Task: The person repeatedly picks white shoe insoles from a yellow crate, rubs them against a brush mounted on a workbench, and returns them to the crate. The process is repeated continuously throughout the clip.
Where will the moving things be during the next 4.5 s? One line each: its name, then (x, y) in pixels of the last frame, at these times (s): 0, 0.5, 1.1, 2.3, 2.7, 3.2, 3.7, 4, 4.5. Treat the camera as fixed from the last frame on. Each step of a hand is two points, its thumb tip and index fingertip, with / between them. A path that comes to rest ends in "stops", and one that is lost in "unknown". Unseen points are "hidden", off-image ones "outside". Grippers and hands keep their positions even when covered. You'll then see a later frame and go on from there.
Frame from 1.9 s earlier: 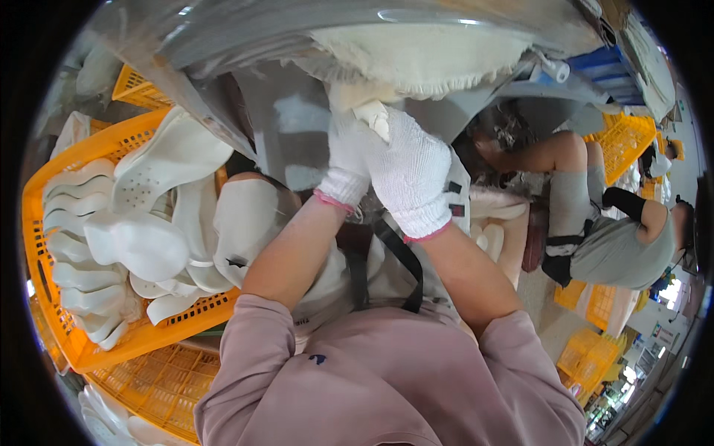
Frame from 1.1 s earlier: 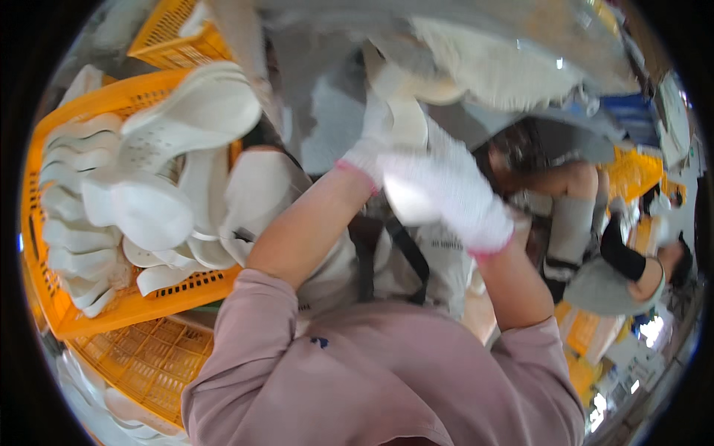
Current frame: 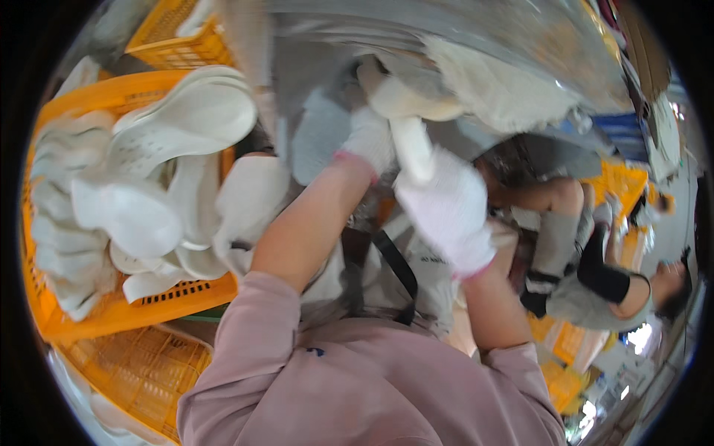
white shoe insole: (413, 147) (424, 164) hidden hidden hidden hidden hidden hidden hidden
white shoe insole: (127, 212) (127, 212) (111, 229) (390, 136) (469, 129) (447, 107) (388, 141) (389, 135) (388, 179)
left hand: (366, 92)/(402, 98) (383, 92)/(401, 89) (150, 195)/(116, 190) (372, 130)/(364, 118) (437, 103)/(430, 104) (428, 119)/(432, 115) (351, 95)/(385, 100) (395, 129)/(389, 110) (360, 93)/(397, 98)
right hand: (411, 190)/(421, 184) (426, 217)/(425, 190) (458, 301)/(467, 289) (438, 123)/(444, 112) (473, 157)/(510, 137) (448, 179)/(465, 144) (389, 175)/(392, 157) (374, 156)/(390, 141) (362, 234)/(374, 193)

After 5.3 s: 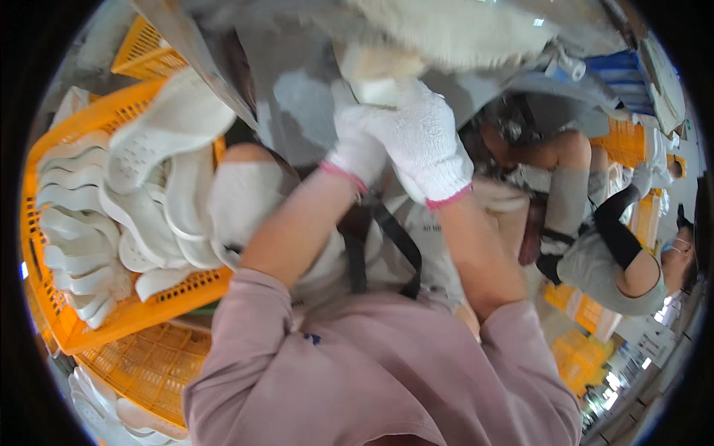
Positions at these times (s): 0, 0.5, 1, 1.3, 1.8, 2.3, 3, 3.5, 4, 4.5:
white shoe insole: (379, 94) (409, 164) (493, 181) hidden hidden hidden hidden hidden hidden hidden
white shoe insole: (165, 129) (165, 129) (165, 129) (162, 136) (343, 212) (482, 112) (449, 63) (452, 91) (389, 119) (384, 123)
left hand: (332, 68)/(372, 65) (351, 89)/(385, 87) (326, 158)/(309, 139) (159, 172)/(145, 128) (313, 256)/(306, 214) (434, 60)/(447, 62) (437, 45)/(425, 55) (432, 82)/(439, 88) (372, 65)/(389, 69) (346, 55)/(387, 59)
right hand: (356, 125)/(389, 97) (408, 204)/(408, 190) (489, 242)/(496, 222) (478, 242)/(485, 222) (416, 217)/(406, 177) (476, 162)/(486, 138) (464, 91)/(495, 68) (456, 145)/(452, 107) (393, 149)/(401, 116) (362, 165)/(357, 113)

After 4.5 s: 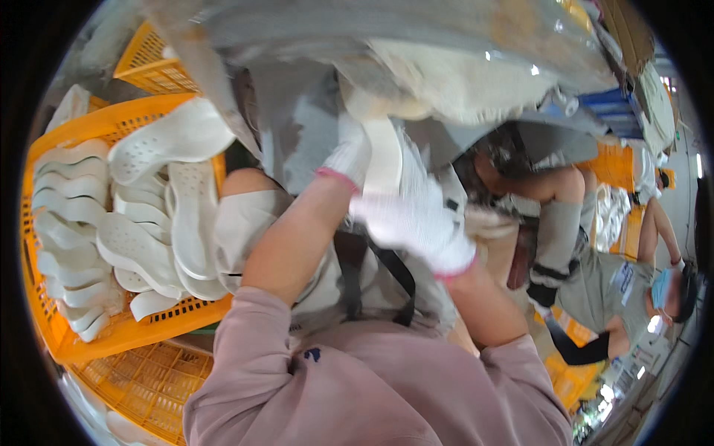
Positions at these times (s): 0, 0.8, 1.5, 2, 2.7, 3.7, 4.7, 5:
white shoe insole: (383, 158) (382, 131) (413, 200) (408, 170) (478, 182) hidden hidden hidden
white shoe insole: (137, 254) (137, 254) (137, 254) (137, 254) (137, 254) (409, 106) (391, 98) (385, 167)
left hand: (347, 87)/(386, 92) (359, 112)/(373, 108) (351, 116)/(388, 111) (351, 90)/(371, 82) (251, 210)/(207, 188) (396, 98)/(380, 90) (417, 138)/(424, 126) (348, 124)/(402, 137)
right hand: (361, 200)/(358, 149) (358, 150)/(395, 135) (440, 247)/(435, 226) (425, 194)/(421, 169) (475, 237)/(477, 220) (458, 118)/(452, 105) (441, 195)/(455, 169) (399, 230)/(395, 198)

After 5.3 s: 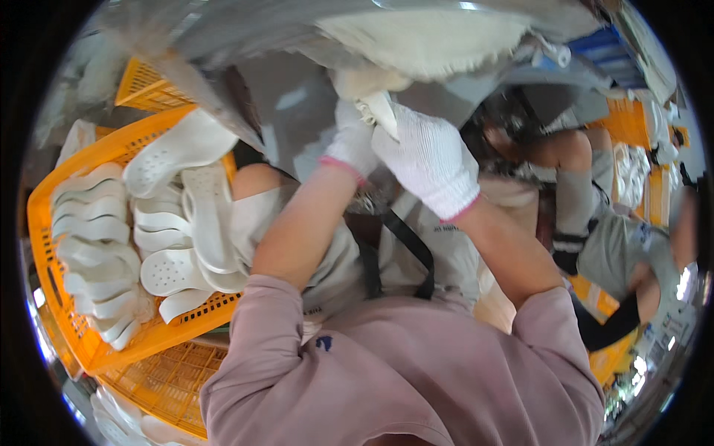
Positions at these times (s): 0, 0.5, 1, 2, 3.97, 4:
white shoe insole: (380, 113) (380, 101) (390, 148) (396, 138) (403, 160) (399, 158)
left hand: (340, 80)/(368, 77) (400, 115)/(388, 96) (343, 79)/(378, 81) (354, 82)/(379, 85) (301, 100)/(357, 90) (297, 100)/(349, 88)
right hand: (379, 133)/(379, 111) (371, 112)/(376, 101) (370, 198)/(358, 165) (398, 173)/(404, 152) (412, 192)/(417, 149) (415, 191)/(419, 147)

